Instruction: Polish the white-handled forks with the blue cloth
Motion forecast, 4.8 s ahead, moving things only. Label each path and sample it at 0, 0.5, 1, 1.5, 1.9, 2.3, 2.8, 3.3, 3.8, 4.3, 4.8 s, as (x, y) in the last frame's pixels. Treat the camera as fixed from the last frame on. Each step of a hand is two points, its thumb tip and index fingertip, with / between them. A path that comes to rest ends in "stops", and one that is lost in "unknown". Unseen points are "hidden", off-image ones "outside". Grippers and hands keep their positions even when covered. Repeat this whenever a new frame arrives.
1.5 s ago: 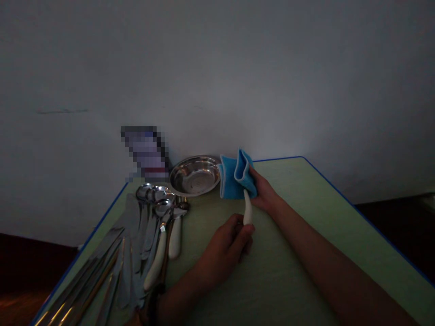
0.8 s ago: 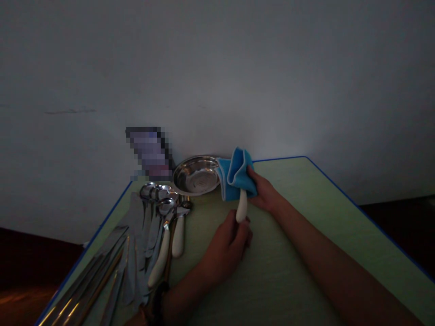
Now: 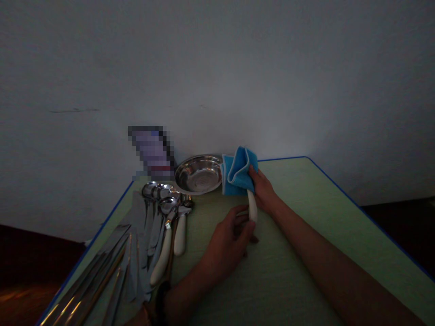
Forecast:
blue cloth: (239, 172) (241, 171) (257, 170) (237, 185) (237, 182) (236, 184) (239, 182) (236, 183) (237, 179) (240, 176) (235, 178)
white-handled fork: (251, 197) (250, 198) (240, 194) (245, 199) (246, 202) (247, 203) (250, 204) (248, 203) stops
left hand: (255, 222)/(252, 210) (256, 224)/(255, 219) (252, 218)/(252, 216) (256, 224)/(255, 226) (254, 222)/(253, 228) (255, 225)/(257, 235) (259, 229)/(259, 231) (257, 227)/(257, 236) (256, 226)/(256, 230) stops
right hand: (249, 165)/(242, 163) (251, 163)/(240, 167) (261, 159)/(247, 159) (242, 176)/(238, 181) (241, 174)/(237, 177) (238, 180)/(233, 181) (243, 170)/(234, 180) (240, 172)/(234, 180) (244, 169)/(234, 178) (249, 165)/(237, 171) (238, 175)/(235, 174)

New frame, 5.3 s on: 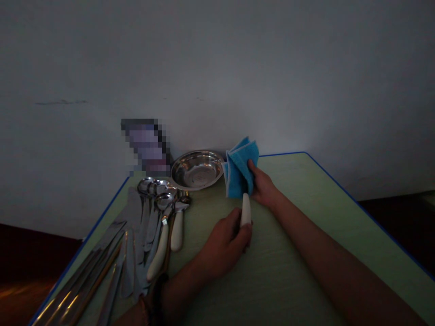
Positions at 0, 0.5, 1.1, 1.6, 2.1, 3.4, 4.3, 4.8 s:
blue cloth: (241, 167) (236, 166) (242, 161) (233, 173) (231, 170) (254, 198) (291, 215) (278, 201)
white-handled fork: (246, 198) (245, 196) (238, 190) (242, 195) (236, 191) hidden hidden (252, 173)
left hand: (251, 223)/(250, 232) (252, 220)/(252, 218) (246, 214)/(249, 214) (249, 216)/(250, 216) (241, 210)/(243, 218) (238, 146)/(228, 168) (245, 185)/(242, 205) (240, 149)/(232, 175)
right hand: (246, 160)/(237, 163) (246, 161)/(234, 165) (253, 158)/(241, 159) (236, 172)/(232, 176) (239, 164)/(228, 171) (264, 189)/(250, 195) (298, 215)/(277, 208) (294, 208)/(266, 191)

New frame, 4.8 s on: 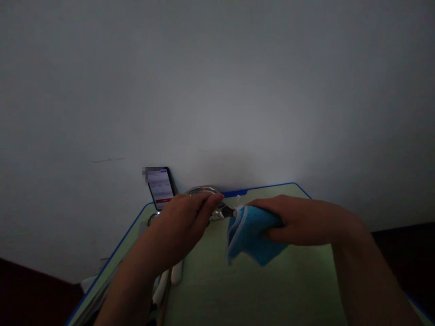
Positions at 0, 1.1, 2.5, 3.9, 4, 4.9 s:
blue cloth: (255, 233) (288, 253) (278, 249) (275, 252) (277, 255) (284, 256)
white-handled fork: (234, 213) (245, 217) (245, 217) (237, 216) stops
left hand: (224, 198)/(222, 214) (227, 215)/(231, 214) (234, 225)/(240, 218) (237, 225)/(237, 228) (237, 224)/(237, 228) (240, 224)/(230, 231)
right hand: (265, 238)/(247, 225) (262, 238)/(254, 225) (255, 238)/(257, 230) (238, 226)/(245, 230) (237, 227)/(244, 231) (249, 233)/(255, 229)

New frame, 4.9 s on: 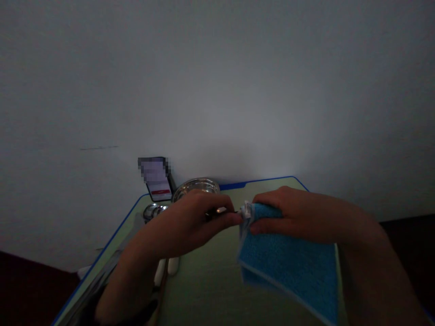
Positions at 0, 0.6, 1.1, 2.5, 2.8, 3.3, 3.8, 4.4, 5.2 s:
blue cloth: (289, 254) (281, 233) (280, 238) (273, 239) (277, 248) (273, 253) (262, 216) (252, 244) (242, 222)
white-handled fork: (237, 212) (240, 208) (235, 209) (232, 211) (235, 218) (232, 218) (211, 191) (216, 193) (195, 189)
left hand: (242, 219)/(231, 227) (229, 220)/(231, 230) (228, 218)/(234, 216) (230, 218)/(228, 216) (235, 225)/(224, 231) (235, 224)/(232, 232) (221, 201)/(213, 206) (232, 216)/(228, 208) (211, 202)/(201, 199)
right hand: (252, 230)/(256, 225) (260, 215)/(255, 202) (260, 227)/(251, 209) (254, 220)/(255, 215) (249, 221)/(255, 223) (246, 227)/(251, 224) (260, 202)/(263, 205) (252, 232)/(249, 220) (266, 216)/(260, 195)

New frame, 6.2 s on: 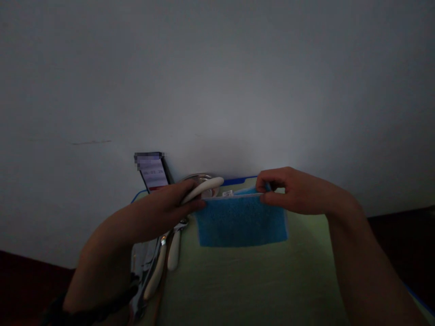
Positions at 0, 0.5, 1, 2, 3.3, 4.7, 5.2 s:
blue cloth: (242, 218) (241, 210) (248, 208) (262, 198) (259, 220) (252, 203) (260, 219)
white-handled fork: (194, 193) (193, 199) (195, 197) (198, 194) (231, 204) (224, 193) (220, 191)
left hand: (206, 200)/(212, 190) (202, 206)/(206, 201) unknown
right hand: (263, 197)/(263, 199) (259, 191)/(263, 191) (264, 190)/(273, 187) (273, 172)/(276, 182) (254, 219)/(250, 207) (245, 204)/(236, 178) (246, 212)/(247, 208)

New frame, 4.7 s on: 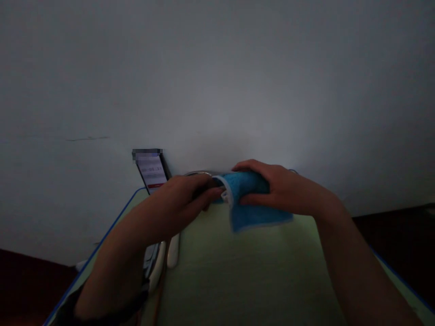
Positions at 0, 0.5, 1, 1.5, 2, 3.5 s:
blue cloth: (250, 201) (257, 216) (251, 214) (251, 200) (250, 203) (271, 190)
white-handled fork: (223, 191) (219, 189) (211, 174) (196, 168) (203, 174) hidden
left hand: (223, 192)/(219, 199) (213, 183)/(211, 183) (211, 163)/(206, 163) (194, 158)/(196, 158) (222, 167)/(215, 178) unknown
right hand: (244, 202)/(235, 176) (245, 209)/(245, 206) (239, 198)/(238, 202) (239, 184)/(243, 183) (240, 184)/(239, 188) (260, 152)/(272, 171)

